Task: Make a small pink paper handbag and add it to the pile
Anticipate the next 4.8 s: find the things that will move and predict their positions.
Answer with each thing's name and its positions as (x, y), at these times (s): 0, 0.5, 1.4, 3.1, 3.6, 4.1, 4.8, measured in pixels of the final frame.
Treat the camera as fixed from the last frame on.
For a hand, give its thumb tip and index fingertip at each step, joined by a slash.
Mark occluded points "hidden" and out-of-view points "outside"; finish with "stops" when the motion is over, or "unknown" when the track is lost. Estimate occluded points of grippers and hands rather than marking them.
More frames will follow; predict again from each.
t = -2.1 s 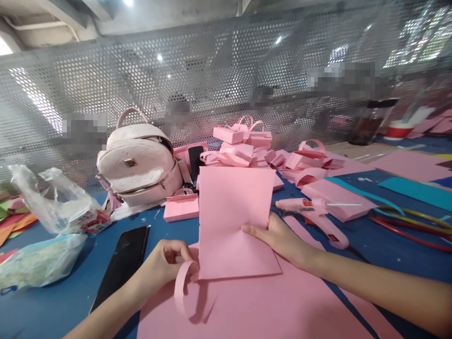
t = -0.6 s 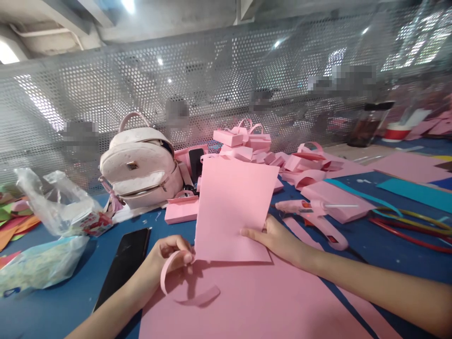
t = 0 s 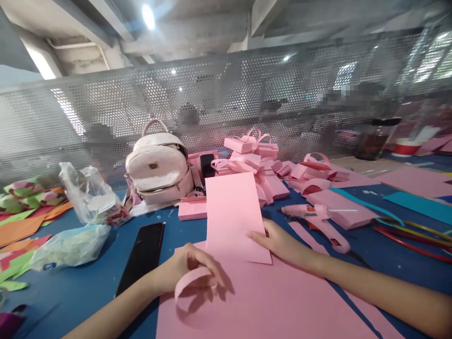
rectangular pink paper sheet: (235, 218) (169, 204) (120, 264) stops
narrow pink paper strip: (189, 279) (236, 291) (231, 294) (247, 281) (254, 269) (247, 274) (244, 284)
left hand: (221, 284)/(220, 289) (222, 262)/(205, 295) (223, 265)/(223, 278) (232, 287)/(245, 297) unknown
right hand: (245, 233)/(236, 226) (187, 213)/(182, 198) (194, 200)/(193, 192) (257, 276)/(257, 289) (258, 257)/(252, 260) (256, 266)/(250, 264) (259, 282)/(252, 281)

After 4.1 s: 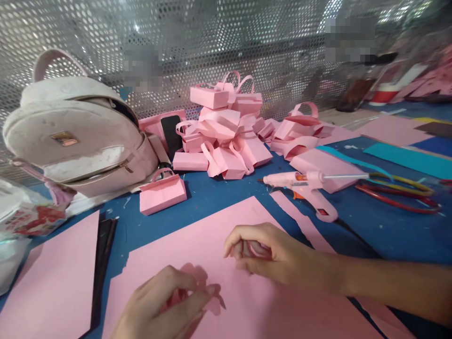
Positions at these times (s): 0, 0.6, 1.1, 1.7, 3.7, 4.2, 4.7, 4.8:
narrow pink paper strip: (222, 277) (216, 291) (219, 287) (210, 291) hidden hidden (196, 297) (193, 297)
left hand: (195, 291)/(211, 293) (202, 293)/(204, 297) (197, 306)/(210, 302) (183, 321)/(207, 304) unknown
right hand: (233, 266)/(226, 260) (236, 286)/(228, 284) (231, 286)/(227, 294) (223, 283)/(216, 290) unknown

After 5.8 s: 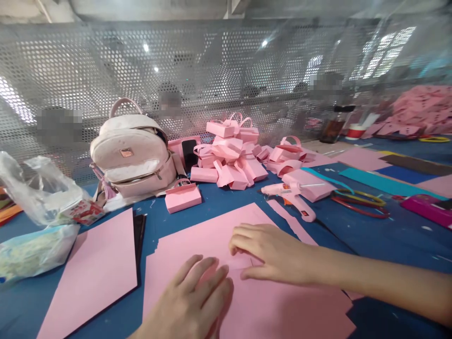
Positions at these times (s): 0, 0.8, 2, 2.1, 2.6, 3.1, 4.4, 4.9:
narrow pink paper strip: (234, 263) (245, 256) (239, 260) (239, 260) (228, 264) stops
pink hot glue gun: (290, 192) (290, 192) (304, 260) (290, 262) (261, 245) (255, 241) (263, 241) (261, 246)
left hand: (220, 296)/(231, 280) (215, 288)/(227, 279) (218, 295)/(231, 264) (216, 295)/(232, 265) (217, 295)/(229, 274) stops
right hand: (242, 278)/(238, 259) (277, 244)/(269, 260) (322, 271)/(301, 244) (314, 287)/(285, 253) (274, 263)/(254, 246) (263, 259)/(240, 246) (274, 255)/(261, 238) (271, 262)/(255, 241)

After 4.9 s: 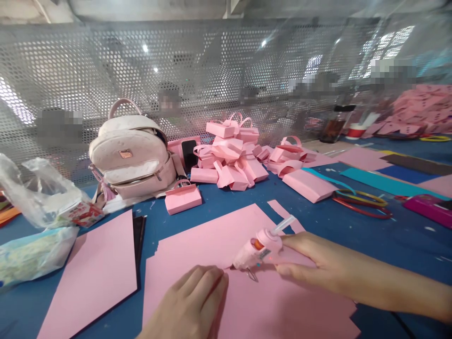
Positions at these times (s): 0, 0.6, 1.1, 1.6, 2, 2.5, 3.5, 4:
pink hot glue gun: (262, 249) (269, 246) (277, 250) (302, 185) (306, 192) stops
left hand: (218, 296)/(229, 274) (219, 299)/(229, 275) (218, 302)/(230, 278) (217, 300)/(232, 279) (229, 316)/(229, 279) (226, 312)/(230, 280) (219, 290)/(229, 277) unknown
right hand: (273, 265)/(255, 244) (279, 260)/(266, 241) (291, 266)/(276, 240) (298, 196)/(318, 213) (301, 202)/(304, 208) (310, 258)/(311, 263) (225, 252)/(237, 259) (226, 254)/(235, 260)

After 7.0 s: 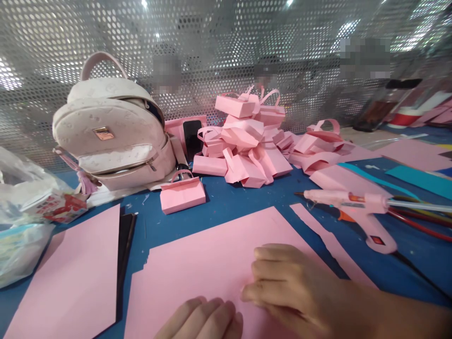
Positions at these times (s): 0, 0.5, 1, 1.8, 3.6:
narrow pink paper strip: (239, 297) (241, 296) (251, 292) (241, 314) (238, 298)
right hand: (259, 298)/(246, 308) (265, 299)/(253, 314) (249, 303)/(257, 288) (249, 307)/(250, 302) (250, 309)/(248, 301)

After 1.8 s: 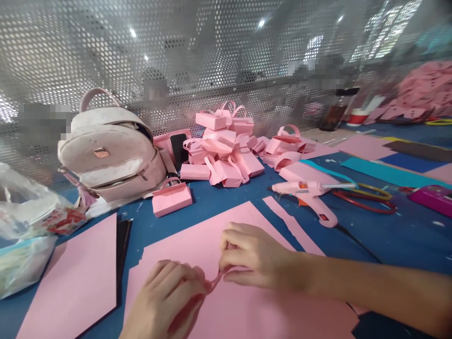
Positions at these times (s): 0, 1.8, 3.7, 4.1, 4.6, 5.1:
narrow pink paper strip: (215, 281) (213, 269) stops
right hand: (222, 275)/(223, 272) (221, 274)/(221, 271) (222, 273)/(223, 272) (224, 289)/(221, 272) (228, 272)/(222, 273) (229, 268)/(221, 274)

